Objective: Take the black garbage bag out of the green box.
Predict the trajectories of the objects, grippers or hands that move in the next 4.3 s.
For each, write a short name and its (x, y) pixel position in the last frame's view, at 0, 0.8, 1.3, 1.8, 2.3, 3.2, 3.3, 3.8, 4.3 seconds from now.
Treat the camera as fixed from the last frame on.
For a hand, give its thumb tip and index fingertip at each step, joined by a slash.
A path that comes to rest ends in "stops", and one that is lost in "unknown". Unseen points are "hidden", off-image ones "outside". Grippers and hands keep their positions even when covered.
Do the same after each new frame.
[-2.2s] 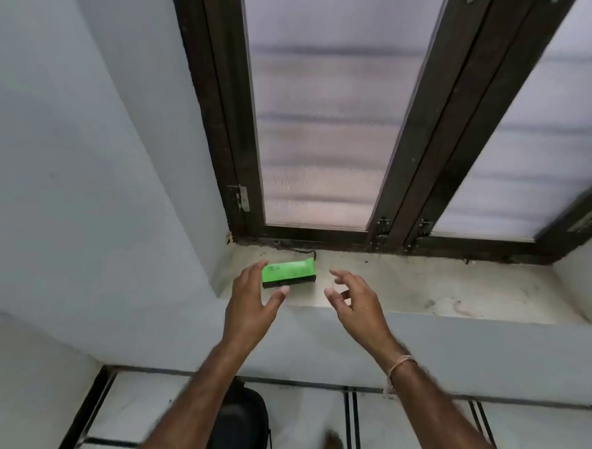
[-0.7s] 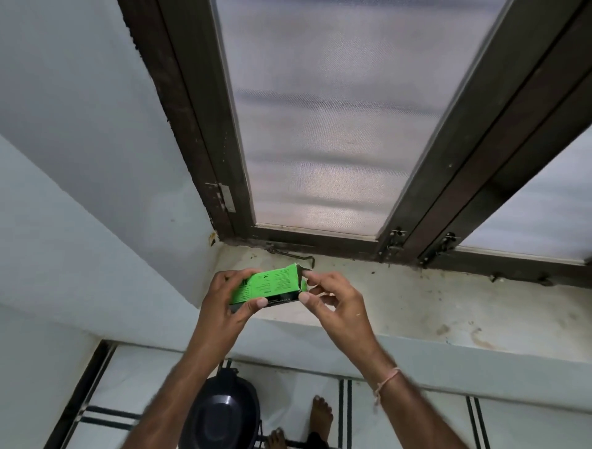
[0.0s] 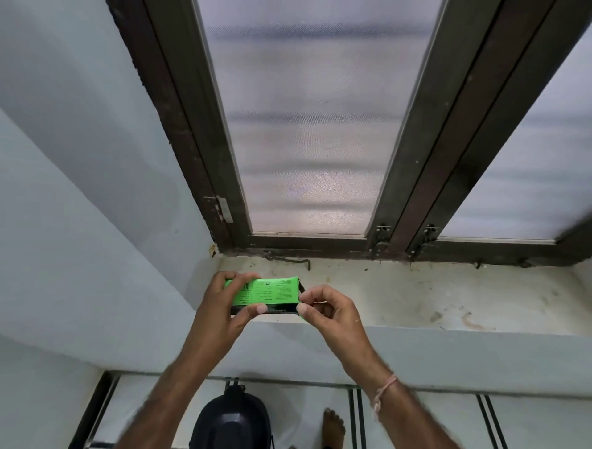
green cardboard box: (265, 294) (280, 265) (286, 254) (271, 272) (270, 282) stops
roll of black garbage bags: hidden hidden hidden (317, 274) (322, 281) (289, 321) (288, 326) (278, 338) (263, 358)
black garbage bag: hidden hidden hidden hidden hidden hidden hidden (297, 325) (289, 348)
left hand: (264, 303)/(259, 277) (273, 283)/(279, 247) (286, 266)/(290, 230) (266, 286)/(269, 260) (270, 302)/(255, 259) (273, 294)/(288, 294) (281, 296)/(290, 297) (266, 299)/(288, 305) (269, 306)/(274, 312)
right hand: (299, 306)/(301, 301) (300, 290)/(297, 268) (316, 263)/(305, 256) (328, 276)/(323, 269) (335, 284)/(333, 280) (285, 300)/(283, 307) (291, 299)/(284, 309) (313, 279)/(296, 284) (276, 290)/(280, 307)

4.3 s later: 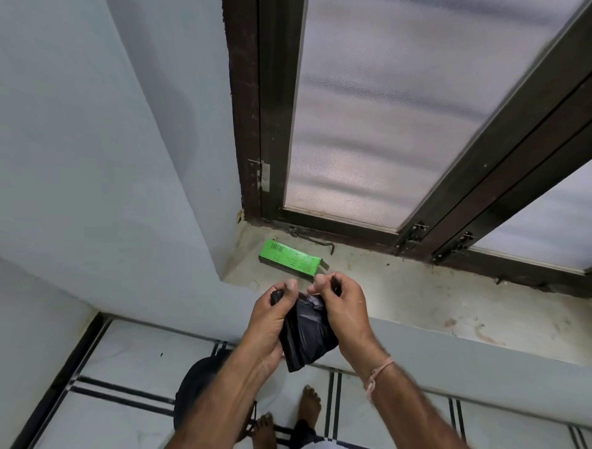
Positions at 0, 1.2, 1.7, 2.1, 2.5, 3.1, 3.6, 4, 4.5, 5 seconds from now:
roll of black garbage bags: (289, 333) (284, 312) (294, 315) (292, 317) (294, 316) (298, 319) (297, 318) (299, 319) (301, 320) (293, 301)
black garbage bag: (316, 328) (311, 312) (320, 307) (320, 315) (324, 315) (329, 314) (325, 313) (327, 321) (324, 328) (330, 316)
left hand: (301, 283)/(304, 290) (292, 277)/(306, 280) (295, 278)/(310, 282) (292, 284)/(308, 287) (291, 284)/(310, 288) (287, 284)/(310, 291) (288, 286)/(306, 288) (301, 289)/(311, 295) (299, 287)/(314, 293) (283, 272)/(292, 280)
right hand: (311, 269)/(311, 286) (311, 270)/(301, 279) (320, 272)/(310, 278) (324, 285)/(317, 284) (319, 286)/(318, 292) (314, 287)/(314, 297) (322, 283)/(313, 286) (312, 286)/(315, 304) (316, 286)/(314, 298) (339, 274)/(329, 288)

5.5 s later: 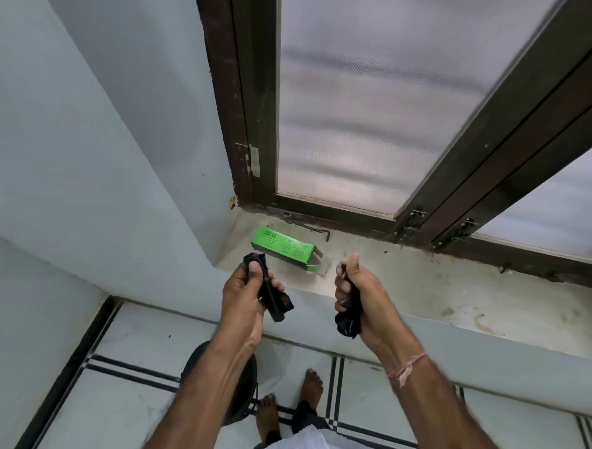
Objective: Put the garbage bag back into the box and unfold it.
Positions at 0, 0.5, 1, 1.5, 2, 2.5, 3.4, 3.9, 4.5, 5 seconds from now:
green cardboard box: (283, 246) (283, 246) (291, 248) (293, 249) (305, 255) (303, 254) (297, 261) (296, 266) (296, 276) (301, 272)
roll of black garbage bags: (267, 289) (306, 273) (343, 256) (342, 258) (337, 252) hidden hidden hidden hidden hidden
black garbage bag: (349, 308) (342, 321) (369, 297) (373, 287) (365, 289) (356, 289) (356, 307) (360, 308) (362, 305) (341, 306)
left hand: (256, 260)/(267, 266) (294, 260)/(287, 253) (294, 263)/(292, 235) (301, 265)/(292, 235) (312, 268)/(302, 241) (309, 268)/(297, 242) (301, 276)/(287, 247) (299, 282)/(288, 252) (298, 291)/(293, 258) (307, 285)/(296, 255)
right hand: (352, 252)/(342, 278) (322, 275)/(319, 270) (362, 258)/(359, 257) (361, 251)/(359, 249) (347, 245)/(345, 243) (335, 253)/(340, 226) (339, 261)/(347, 237) (342, 255)/(337, 241) (324, 266)/(325, 261) (329, 269)/(326, 261)

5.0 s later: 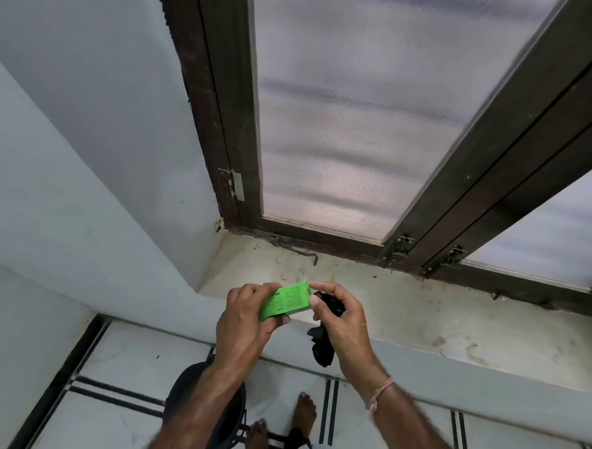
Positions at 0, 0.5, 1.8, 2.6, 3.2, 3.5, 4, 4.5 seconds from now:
green cardboard box: (283, 301) (286, 278) (278, 279) stops
black garbage bag: (323, 339) (325, 322) (263, 360) outside outside outside outside outside
left hand: (289, 314)/(279, 282) (280, 298)/(282, 265) (266, 319)/(271, 328) outside outside outside outside outside
right hand: (311, 299)/(309, 290) (310, 288)/(310, 273) (274, 297)/(243, 313) outside outside outside outside outside

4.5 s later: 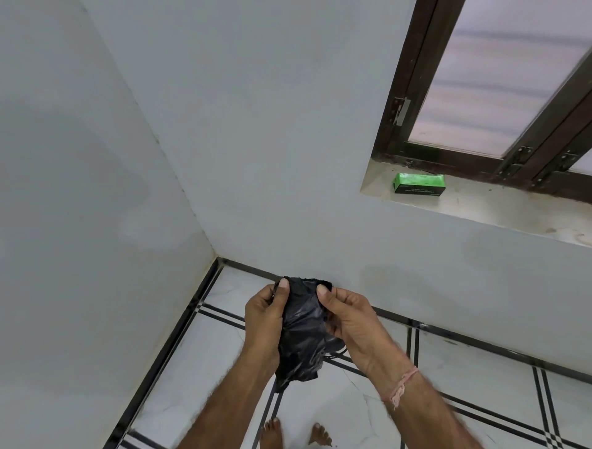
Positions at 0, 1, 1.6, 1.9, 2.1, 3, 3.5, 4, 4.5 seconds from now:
black garbage bag: (302, 329) (321, 316) (332, 340) (323, 323) (323, 332) (310, 323) (327, 310) (325, 313) (323, 322)
left hand: (287, 280)/(297, 287) (276, 295)/(297, 304) (327, 304)/(336, 318) (319, 291)/(321, 304) (314, 293)/(328, 302) (255, 287)/(277, 301) (288, 318)/(294, 327) (258, 306)/(263, 304) (266, 303)/(278, 301)
right hand: (318, 288)/(312, 298) (368, 279)/(351, 289) (344, 258)/(348, 287) (337, 275)/(340, 282) (317, 296)/(321, 305) (345, 308)/(333, 307) (370, 272)/(354, 271) (378, 287)/(355, 295) (393, 286)/(370, 292)

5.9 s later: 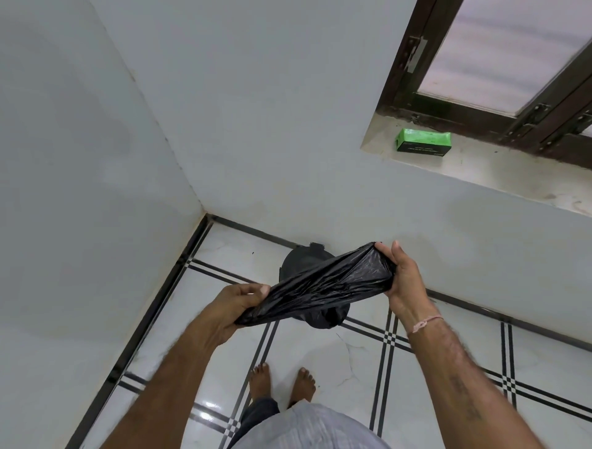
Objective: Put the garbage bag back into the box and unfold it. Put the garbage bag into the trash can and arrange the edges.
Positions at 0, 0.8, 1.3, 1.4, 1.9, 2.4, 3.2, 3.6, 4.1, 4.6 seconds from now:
black garbage bag: (322, 287) (297, 271) (271, 235) (265, 211) (257, 252) (268, 238) (303, 265) (303, 265) (300, 269) (308, 274)
left hand: (270, 287)/(273, 292) (274, 252)/(267, 235) (241, 233)/(229, 208) (235, 230)/(218, 200) (218, 228)/(212, 203) (234, 219)/(226, 195) (294, 260)/(280, 243) (295, 261)/(281, 244) (292, 269)/(281, 252) (293, 265)/(286, 252)
right hand: (391, 242)/(371, 247) (325, 223)/(315, 238) (314, 187)/(309, 190) (299, 195)/(302, 190) (295, 220)/(293, 234) (312, 206)/(300, 221) (327, 247)/(313, 253) (333, 258)/(318, 257) (327, 261)/(313, 265) (340, 266)/(334, 269)

